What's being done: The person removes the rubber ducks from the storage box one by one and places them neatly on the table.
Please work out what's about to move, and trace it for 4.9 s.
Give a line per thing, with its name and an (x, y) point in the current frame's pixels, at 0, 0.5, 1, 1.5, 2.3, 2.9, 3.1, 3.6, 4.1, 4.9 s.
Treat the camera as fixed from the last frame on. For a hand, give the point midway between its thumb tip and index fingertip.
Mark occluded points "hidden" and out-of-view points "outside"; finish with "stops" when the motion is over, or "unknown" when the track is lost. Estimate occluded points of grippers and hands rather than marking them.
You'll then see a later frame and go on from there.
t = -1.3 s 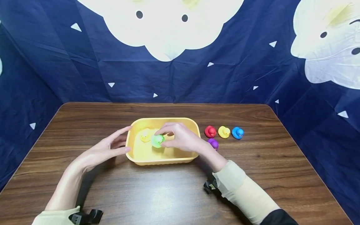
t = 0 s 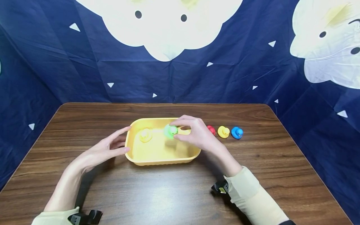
green rubber duck: (170, 131) (178, 129) (184, 128) (192, 127) (209, 130) (218, 130) (221, 131) (226, 131) (229, 131) (228, 136)
right hand: (167, 132) (174, 129) (180, 128) (188, 128) (205, 132) (216, 131) (218, 132) (224, 131) (227, 132) (226, 138)

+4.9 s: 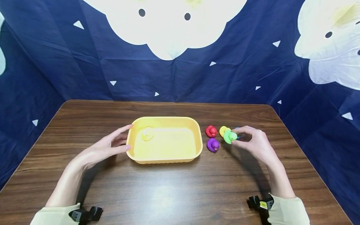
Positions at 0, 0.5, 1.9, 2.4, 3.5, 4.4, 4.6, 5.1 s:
green rubber duck: (230, 136) (229, 141) (227, 145) stops
right hand: (227, 138) (225, 141) (224, 145) (224, 145) (226, 145) (231, 135) (229, 135) (226, 130)

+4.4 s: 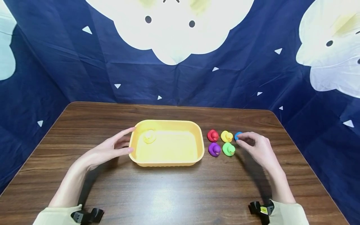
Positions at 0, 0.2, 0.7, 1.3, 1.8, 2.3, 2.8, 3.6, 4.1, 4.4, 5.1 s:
right hand: (233, 140) (231, 139) (228, 134) (213, 126) (197, 122) (184, 122) (171, 122) (153, 125) (146, 125) (145, 126) (140, 130)

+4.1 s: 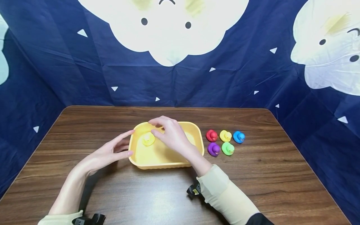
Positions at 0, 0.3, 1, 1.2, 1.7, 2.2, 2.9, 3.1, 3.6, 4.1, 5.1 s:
yellow rubber duck: (148, 139) (148, 139) (148, 139) (148, 139) (148, 139) (148, 139) (148, 140) (148, 140) (147, 140) (149, 139) (160, 134)
right hand: (145, 127) (143, 128) (139, 133) (138, 134) (139, 136) (139, 139) (140, 142) (141, 141) (140, 139) (141, 138) (153, 135)

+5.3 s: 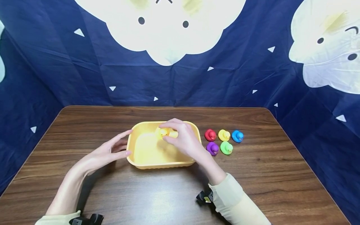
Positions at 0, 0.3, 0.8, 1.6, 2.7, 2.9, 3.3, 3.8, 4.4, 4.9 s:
yellow rubber duck: (162, 133) (166, 131) (173, 130) (194, 126) (211, 128) (215, 128) (223, 128) (229, 129) (235, 131) (240, 134)
right hand: (156, 133) (160, 131) (168, 131) (190, 127) (207, 129) (212, 129) (220, 129) (227, 129) (233, 131) (238, 134)

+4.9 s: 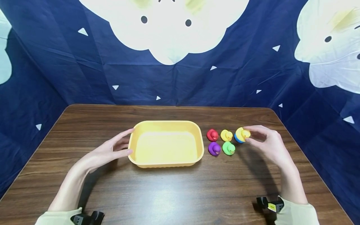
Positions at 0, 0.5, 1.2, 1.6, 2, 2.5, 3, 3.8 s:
yellow rubber duck: (242, 134) (245, 139) (244, 145) (243, 147) stops
right hand: (240, 134) (243, 139) (241, 145) (239, 147) (240, 149) (240, 149) (240, 149) (245, 141)

